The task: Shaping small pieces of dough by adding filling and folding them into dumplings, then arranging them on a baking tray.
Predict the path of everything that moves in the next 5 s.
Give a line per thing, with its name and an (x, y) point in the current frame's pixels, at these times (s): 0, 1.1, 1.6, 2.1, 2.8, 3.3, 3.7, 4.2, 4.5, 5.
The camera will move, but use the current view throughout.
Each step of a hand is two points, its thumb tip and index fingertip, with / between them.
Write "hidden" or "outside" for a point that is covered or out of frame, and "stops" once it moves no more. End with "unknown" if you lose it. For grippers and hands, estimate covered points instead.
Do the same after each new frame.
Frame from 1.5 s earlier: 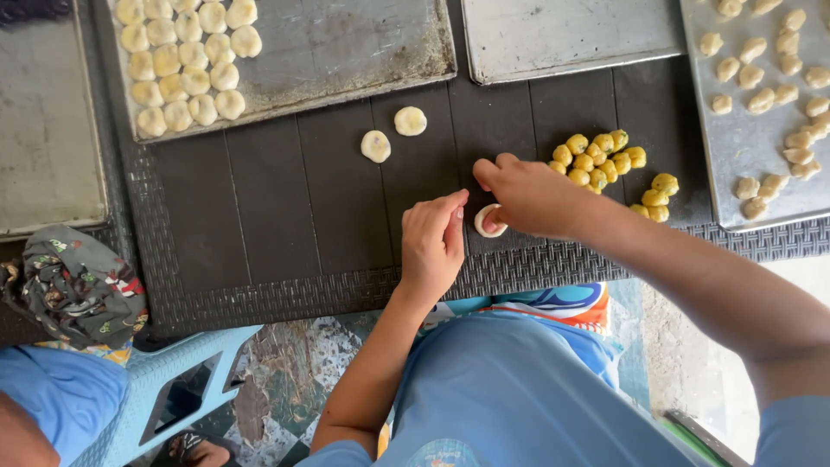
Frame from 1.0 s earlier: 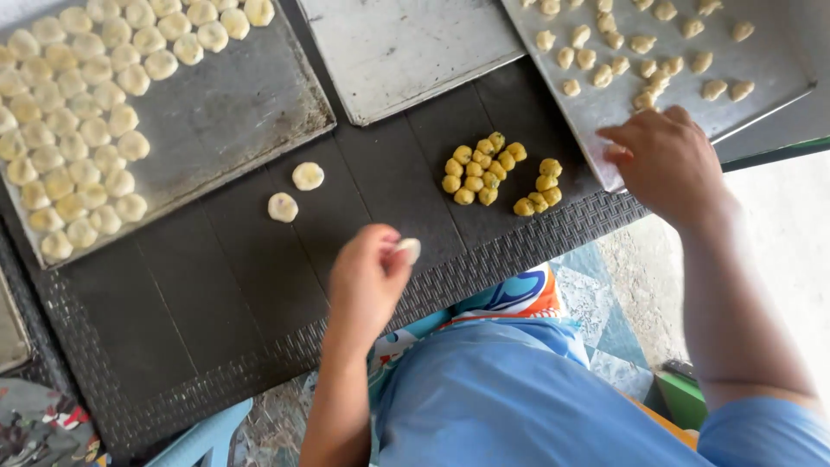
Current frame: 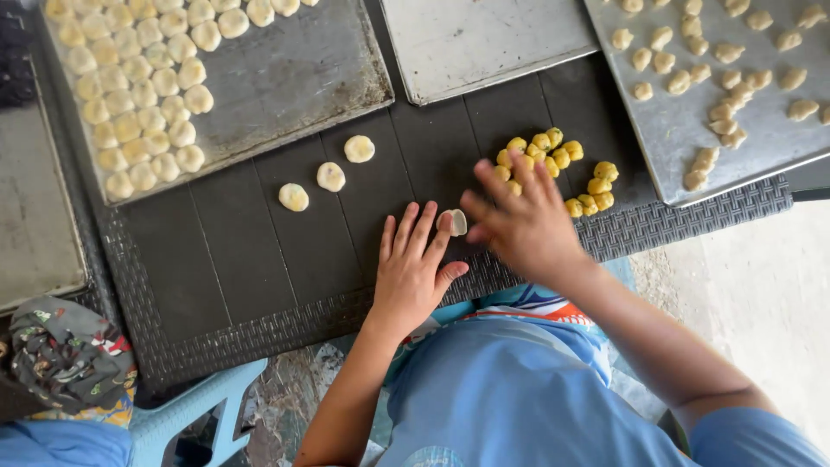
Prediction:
pale dough piece: (453, 223) (451, 226) (451, 226) (451, 226) (451, 226) (458, 229) (439, 220) (431, 229) (433, 231) (436, 235)
yellow filling ball: hidden (586, 133) hidden hidden (453, 221) (443, 222) (434, 224) hidden hidden hidden
left hand: (472, 266)/(451, 215) outside outside outside (449, 230)/(447, 224) (453, 242)/(447, 229) (428, 236)/(408, 202) (426, 232)/(420, 223) (425, 227)/(428, 226) (429, 247)/(406, 205)
right hand: (463, 233)/(462, 194) (573, 134)/(576, 114) (580, 133)/(577, 136) (580, 146)/(579, 129) (454, 228)/(454, 218) (456, 235)/(458, 222) (441, 222)/(440, 209) (427, 235)/(424, 219) (436, 231)/(425, 216) (431, 240)/(431, 205)

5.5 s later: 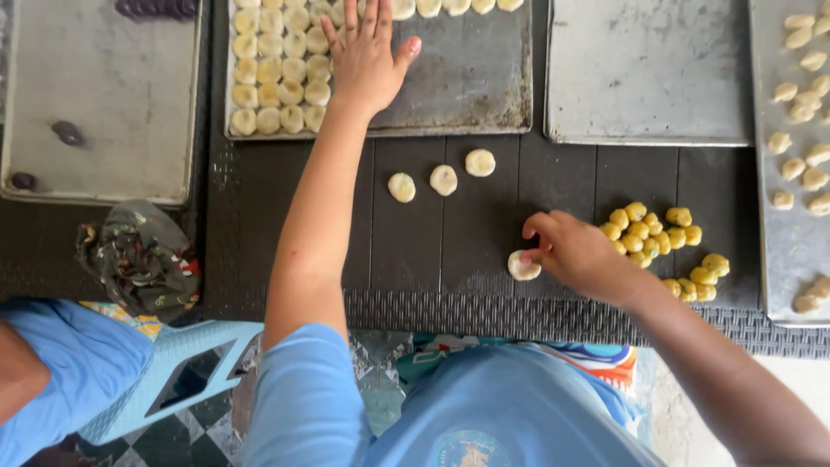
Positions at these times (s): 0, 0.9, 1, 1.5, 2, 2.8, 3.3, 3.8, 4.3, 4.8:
pale dough piece: (524, 265) (521, 267) (519, 265) (529, 201) (534, 158) stops
yellow filling ball: (676, 237) (676, 237) (676, 237) (676, 237) (676, 237) (676, 237) (676, 237) (683, 241) (558, 269) hidden
yellow filling ball: (693, 235) (693, 235) (693, 235) (693, 235) (693, 235) (693, 235) (693, 235) (695, 244) (724, 227) (724, 227)
left hand: (417, 39)/outside outside (422, 2)/outside (474, 55)/outside (508, 269)/(509, 240) (529, 272)/(536, 250) (572, 313)/(568, 256) (572, 316)/(578, 269) (553, 261)/(553, 256) (559, 275)/(566, 263)
right hand: (525, 252)/(528, 237) (535, 257)/(521, 253) (524, 261)/(517, 250) (539, 204)/(537, 203) (758, 283)/(740, 257) (736, 292)/(750, 280) (560, 295)/(576, 262) (683, 247)/(703, 231) (561, 277)/(564, 267) (557, 274)/(562, 266)

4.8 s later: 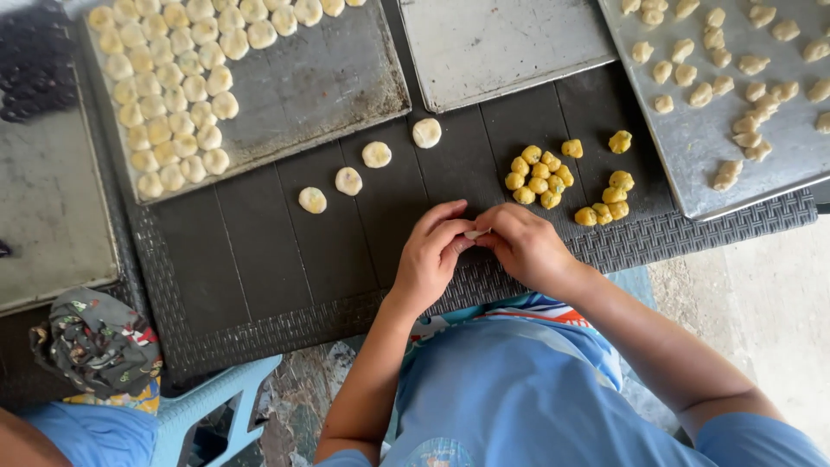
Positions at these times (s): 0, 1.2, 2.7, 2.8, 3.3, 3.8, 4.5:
pale dough piece: (473, 233) (467, 232) (276, 216) stops
small pale dough piece: hidden hidden hidden (729, 171) (492, 224) stops
left hand: (473, 235)/(474, 222) (461, 234)/(458, 230) (317, 233)/(301, 226) (351, 236)/(339, 227) (468, 243)/(474, 225) (559, 264)/(563, 228) (452, 215)/(452, 209)
right hand: (474, 235)/(474, 226) (468, 228)/(462, 217) (731, 184)/(721, 180) (753, 174)/(741, 169) (494, 238)/(501, 209) (585, 227)/(586, 218) (603, 163)/(610, 152)

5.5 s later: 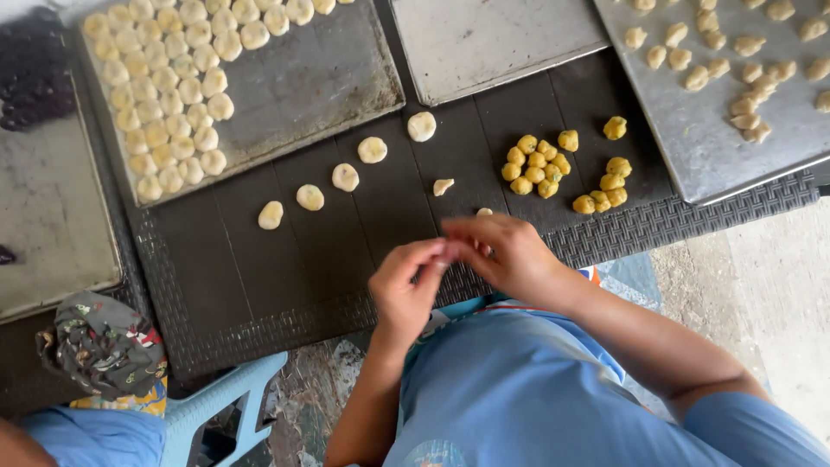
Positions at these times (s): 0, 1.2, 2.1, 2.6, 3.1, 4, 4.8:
small pale dough piece: (484, 213) (491, 212) (375, 212) stops
pale dough piece: hidden hidden (466, 209) (473, 220) (470, 228) (466, 242) (449, 240)
yellow filling ball: (615, 127) (615, 127) (615, 127) (615, 127) (481, 216) (468, 237) hidden
left hand: (444, 254)/(442, 242) (489, 216)/(502, 189) (433, 237)/(437, 208) (488, 268)/(469, 217) (468, 225)/(467, 219) (460, 254)/(448, 217) (458, 242)/(453, 239)
right hand: (451, 247)/(444, 230) (575, 149)/(576, 134) (475, 212)/(463, 200) (509, 192)/(515, 186) (480, 224)/(477, 206) (469, 239)/(465, 224) (466, 237)/(454, 223)

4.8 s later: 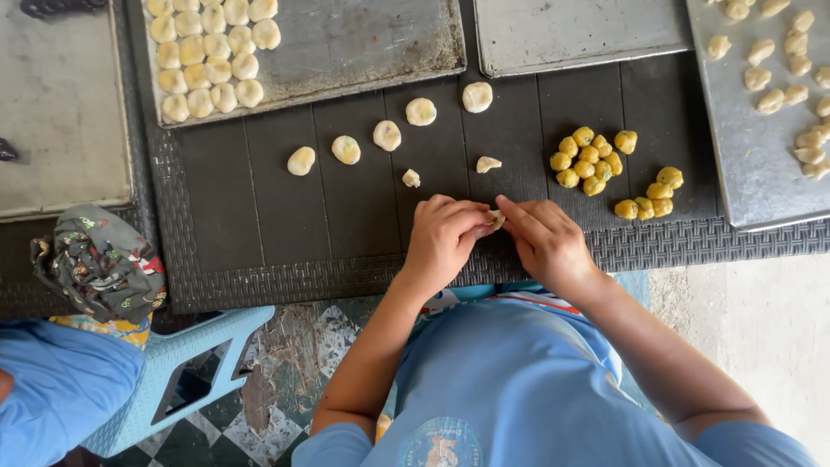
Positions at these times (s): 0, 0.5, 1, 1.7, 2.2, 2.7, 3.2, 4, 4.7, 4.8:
pale dough piece: (488, 163) (488, 163) (488, 163) (494, 193) (504, 198) (502, 203) (501, 202) (497, 191) (496, 206) (495, 207)
pale dough piece: (494, 219) (492, 222) (495, 222) (340, 186) stops
yellow filling ball: (625, 141) (625, 141) (625, 141) (625, 141) (625, 141) (564, 172) (508, 199) hidden hidden hidden
left hand: (494, 224)/(490, 220) (506, 240)/(480, 183) (476, 221)/(480, 210) (411, 206)/(411, 197) (514, 242)/(499, 193) (498, 204)/(495, 190) (498, 214)/(497, 201) (522, 207)/(504, 173) (496, 215)/(492, 199) (498, 215)/(488, 189)
right hand: (505, 220)/(496, 203) (483, 224)/(494, 195) (489, 205)/(488, 183) (495, 195)/(494, 186) (513, 200)/(520, 166) (591, 166)/(581, 157) (501, 204)/(508, 173) (507, 185)/(501, 183) (503, 208)/(501, 199) (500, 208)/(499, 183)

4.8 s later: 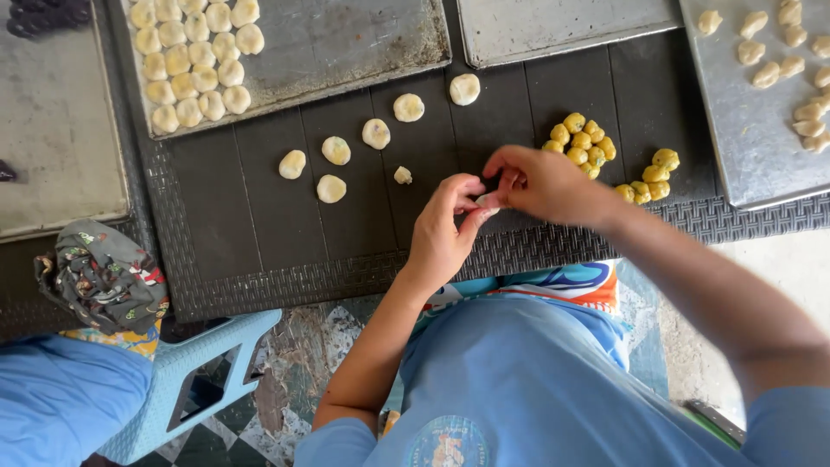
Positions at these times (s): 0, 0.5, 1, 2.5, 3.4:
pale dough piece: (488, 201) (489, 208) (496, 137) (506, 95) (506, 95)
small pale dough piece: (403, 175) (407, 173) (444, 196) (498, 192) (493, 199)
yellow filling ball: hidden hidden hidden (614, 152) (500, 191)
left hand: (490, 209)/(478, 183) (419, 182)/(411, 162) (457, 202)/(440, 169) (504, 236)/(491, 188) (486, 186)/(484, 186)
right hand: (492, 201)/(490, 177) (487, 220)/(490, 182) (507, 145)/(508, 144) (591, 166)/(608, 133) (511, 212)/(500, 203)

